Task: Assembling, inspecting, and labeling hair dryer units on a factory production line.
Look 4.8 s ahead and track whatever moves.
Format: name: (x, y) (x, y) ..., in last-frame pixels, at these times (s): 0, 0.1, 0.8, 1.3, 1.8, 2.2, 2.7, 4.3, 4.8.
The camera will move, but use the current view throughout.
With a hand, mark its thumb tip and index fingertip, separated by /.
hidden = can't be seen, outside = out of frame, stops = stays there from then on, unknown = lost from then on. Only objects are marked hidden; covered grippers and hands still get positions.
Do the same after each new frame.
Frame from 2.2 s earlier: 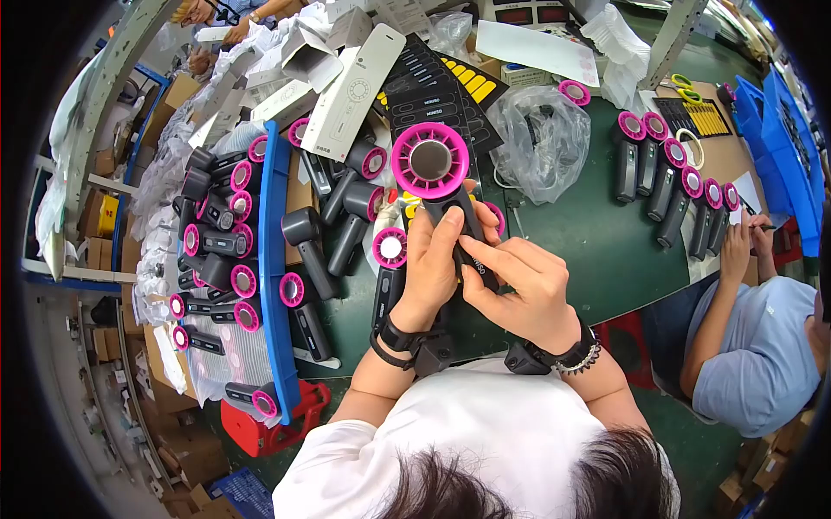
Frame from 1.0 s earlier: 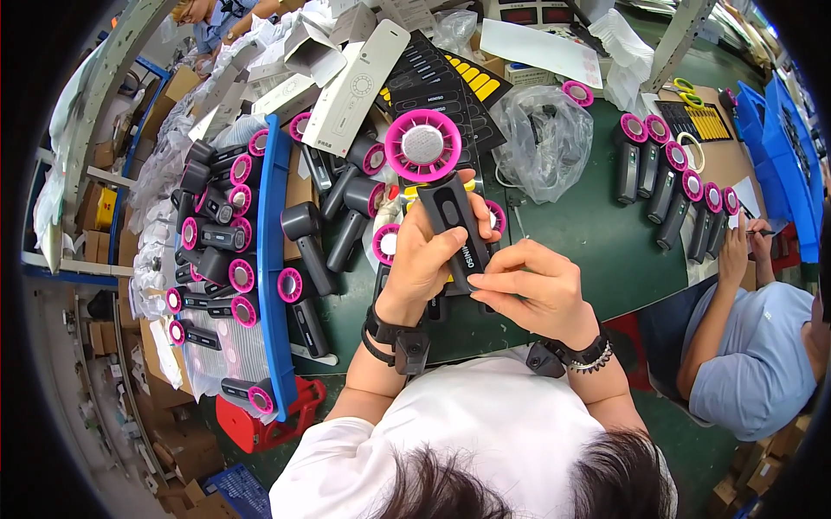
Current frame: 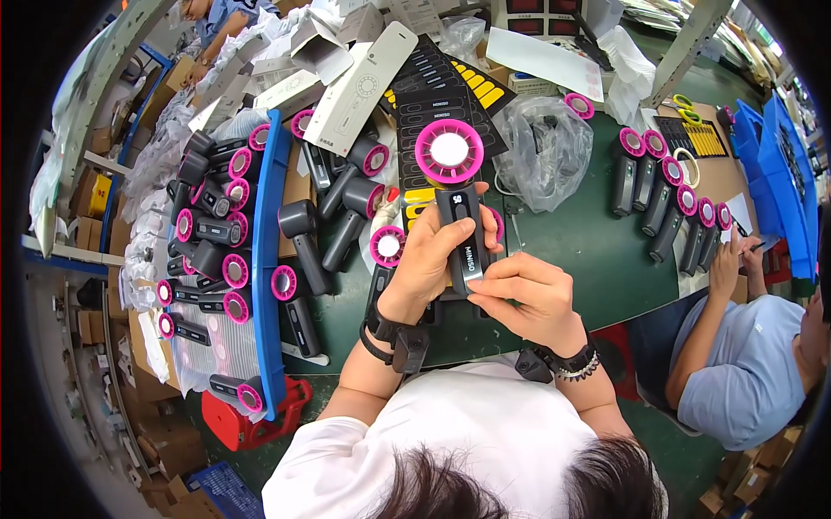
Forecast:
left hand: (470, 219)/(482, 186) (469, 218)/(482, 185) (457, 202)/(477, 187) unknown

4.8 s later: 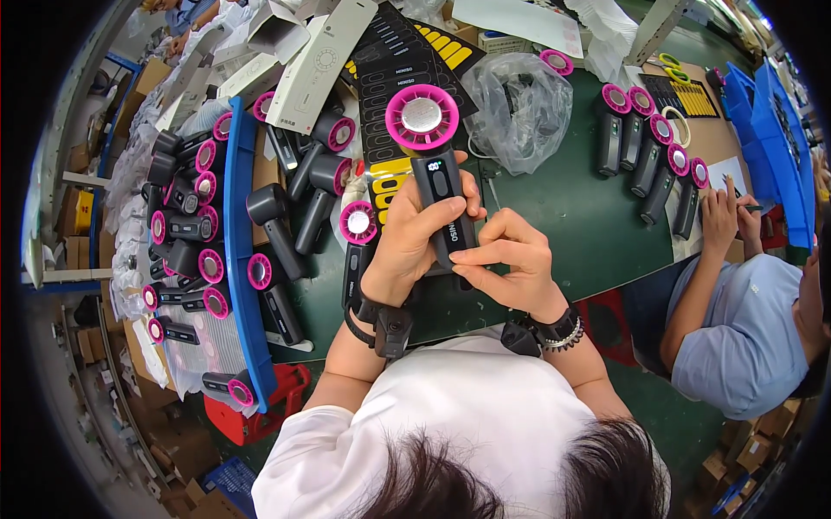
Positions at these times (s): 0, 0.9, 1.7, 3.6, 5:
black handheld fan with pink head: (434, 169) (434, 166) (435, 168) (449, 170) (450, 177)
left hand: (461, 201)/(461, 154) (438, 226)/(463, 152) (422, 194)/(458, 154) (460, 196)/(480, 162) (457, 189)/(481, 170)
right hand: (459, 268)/(458, 257) (473, 261)/(473, 240) (460, 259)/(481, 155) (526, 240)/(523, 226) unknown

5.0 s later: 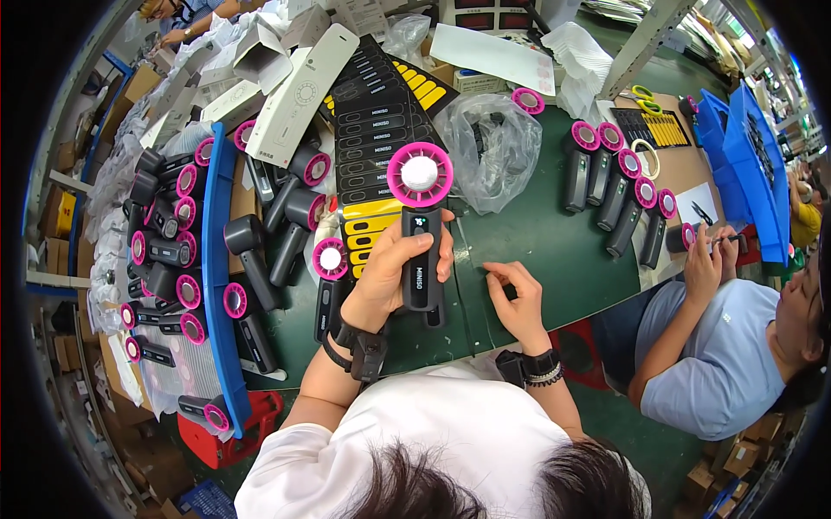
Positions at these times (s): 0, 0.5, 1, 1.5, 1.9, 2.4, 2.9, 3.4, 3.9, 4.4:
black handheld fan with pink head: (419, 221) (427, 222) (401, 214) (302, 231) (285, 260) (410, 285) (410, 264) (298, 245) (127, 357) (145, 385)
left hand: (425, 234)/(449, 214) (439, 241)/(452, 222) (412, 232)/(413, 213) (333, 239)/(331, 217) (324, 268)/(322, 225) (416, 301)/(416, 252) (418, 281)/(418, 250) (334, 252)/(333, 231) (142, 331)/(142, 325) (148, 369)/(149, 366)

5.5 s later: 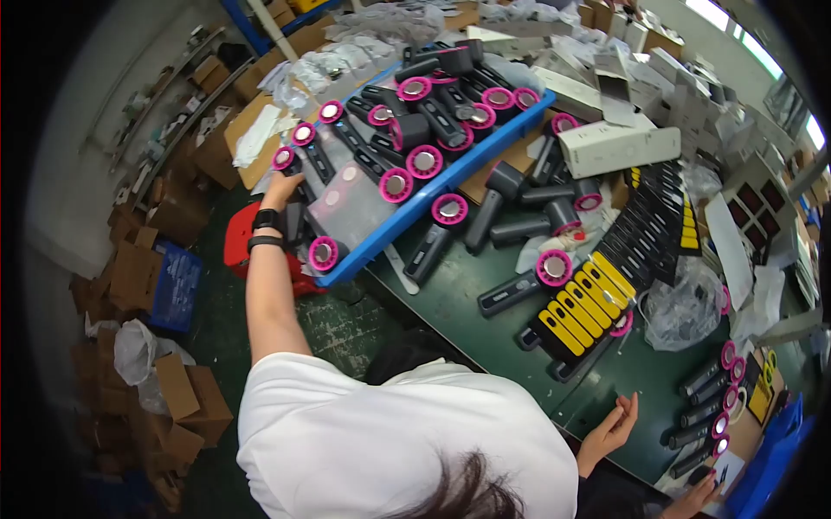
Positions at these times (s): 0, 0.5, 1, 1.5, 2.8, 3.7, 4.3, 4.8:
left hand: (303, 174)/(296, 181) (319, 181)/(311, 156) (326, 180)/(315, 155) (340, 166)/(336, 133) (327, 182)/(318, 155) (322, 179)/(313, 153) (353, 147)/(347, 116) (554, 253)/(580, 210)

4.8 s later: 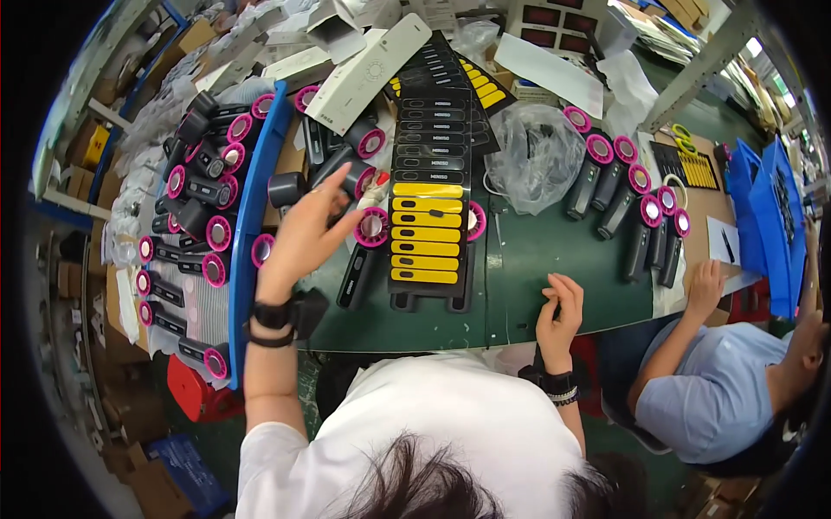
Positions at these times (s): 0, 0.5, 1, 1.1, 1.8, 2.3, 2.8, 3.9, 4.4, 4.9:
black and yellow label sheet: (430, 184) (416, 183) (376, 163) (374, 165) (355, 163) (341, 164) (346, 165) (351, 172) (361, 172) (358, 182)
left hand: (351, 219)/(343, 166) (396, 201)/(386, 162) (341, 171)/(349, 158) (337, 170)/(345, 158) (318, 165)/(330, 156) (305, 168)/(319, 155) (306, 168)/(321, 154) (316, 175)/(328, 164) (326, 176)/(339, 163) (325, 186)/(338, 173)
right hand: (551, 296)/(550, 277) (541, 295)/(540, 281) (550, 289)/(548, 272) (545, 284)/(544, 266) (474, 297)/(466, 270) (476, 274)/(479, 243) (474, 291)/(463, 264) (492, 221)/(517, 179) (508, 167)/(511, 143) (545, 149)/(564, 114)

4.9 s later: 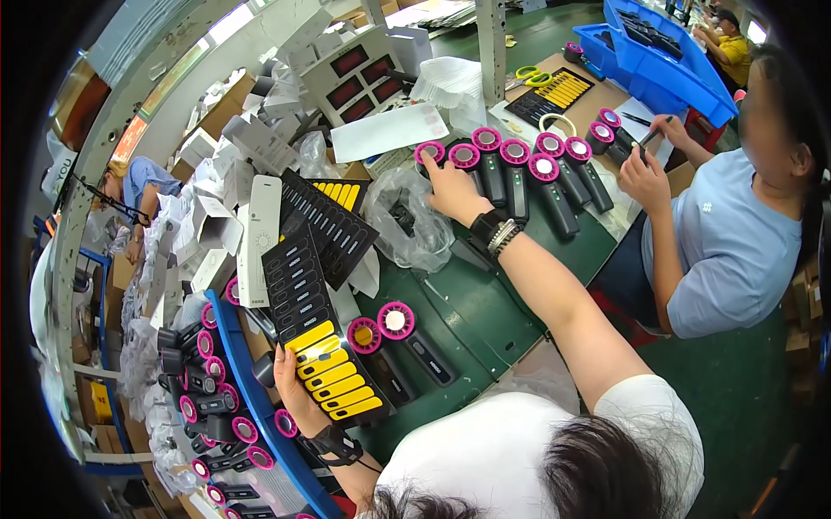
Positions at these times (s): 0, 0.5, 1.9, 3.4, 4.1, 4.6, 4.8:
black and yellow label sheet: (310, 331) (301, 335) (316, 319) (319, 320) (306, 299) (317, 264) (338, 255)
black handheld fan with pink head: (434, 169) (458, 180) (448, 320) stops
pair of black handheld fans with pink heads: (483, 169) (483, 169) (483, 169) (518, 286) (493, 290) stops
left hand: (290, 349)/(293, 333) (279, 356)/(286, 343) (287, 342)/(296, 330) (286, 340)/(296, 325) (274, 320)/(283, 304) (277, 266)/(267, 254) (287, 266)/(271, 251)
right hand: (433, 193)/(426, 153) (462, 211)/(474, 146) (478, 211)/(491, 176) (515, 322)/(526, 299) (501, 316)/(502, 290) (417, 207)/(406, 201) (411, 206)/(409, 201)

